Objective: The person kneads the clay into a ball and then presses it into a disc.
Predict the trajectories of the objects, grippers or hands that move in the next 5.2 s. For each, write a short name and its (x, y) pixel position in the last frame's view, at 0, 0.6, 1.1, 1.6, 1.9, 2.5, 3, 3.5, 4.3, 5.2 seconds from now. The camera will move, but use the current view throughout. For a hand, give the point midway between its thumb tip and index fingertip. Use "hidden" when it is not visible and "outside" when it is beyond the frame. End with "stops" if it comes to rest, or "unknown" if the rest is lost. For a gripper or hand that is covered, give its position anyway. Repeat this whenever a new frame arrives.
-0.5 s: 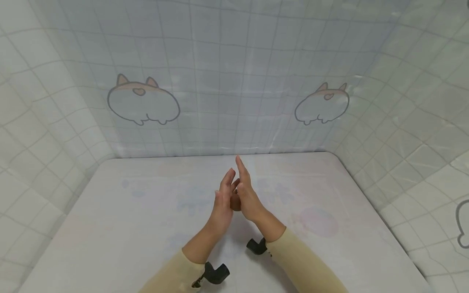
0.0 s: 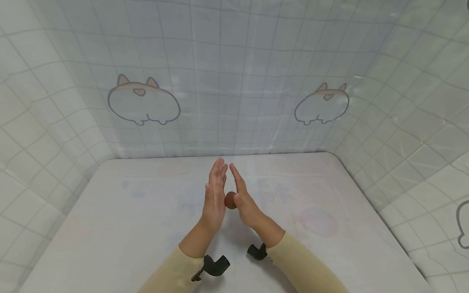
left hand: (208, 170) (218, 171) (227, 182) (215, 174) (207, 165) (224, 175) (225, 180) (216, 173) (223, 174) (216, 175)
right hand: (228, 180) (234, 189) (239, 174) (230, 175) (227, 183) (236, 179) (237, 173) (233, 178) (234, 182) (230, 172)

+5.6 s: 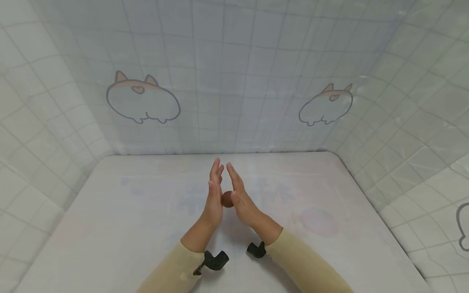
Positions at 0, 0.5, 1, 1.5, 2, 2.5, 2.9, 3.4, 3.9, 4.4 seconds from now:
brown clay ball: (228, 199) (229, 205) (237, 206) (235, 203) (231, 203) (238, 205) (236, 204) (232, 207) (232, 211) (236, 212)
left hand: (207, 169) (215, 172) (226, 180) (215, 176) (213, 173) (226, 183) (220, 180) (217, 175) (219, 175) (225, 183)
right hand: (225, 178) (226, 187) (234, 175) (232, 177) (234, 183) (238, 171) (234, 172) (230, 184) (230, 193) (234, 186)

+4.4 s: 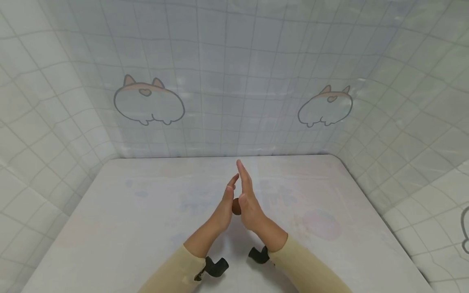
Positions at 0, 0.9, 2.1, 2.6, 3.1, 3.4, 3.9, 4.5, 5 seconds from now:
brown clay ball: (237, 206) (234, 202) (239, 204) (237, 199) (231, 200) (234, 203) (239, 204) (229, 200) (235, 204)

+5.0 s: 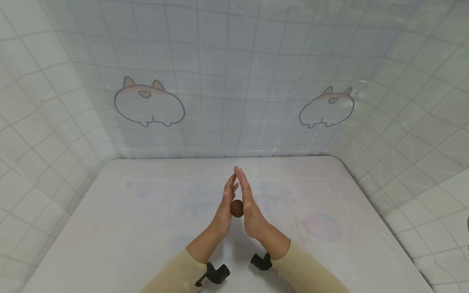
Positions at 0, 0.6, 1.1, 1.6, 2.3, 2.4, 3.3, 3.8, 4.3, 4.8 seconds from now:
brown clay ball: (237, 208) (240, 209) (239, 205) (252, 197) (271, 187) (272, 186) hidden hidden hidden hidden
left hand: (223, 180) (220, 185) (217, 184) (212, 185) (203, 192) (201, 192) unknown
right hand: (238, 187) (234, 184) (230, 179) (242, 172) (249, 176) (250, 177) (250, 184) (244, 188) (243, 191) unknown

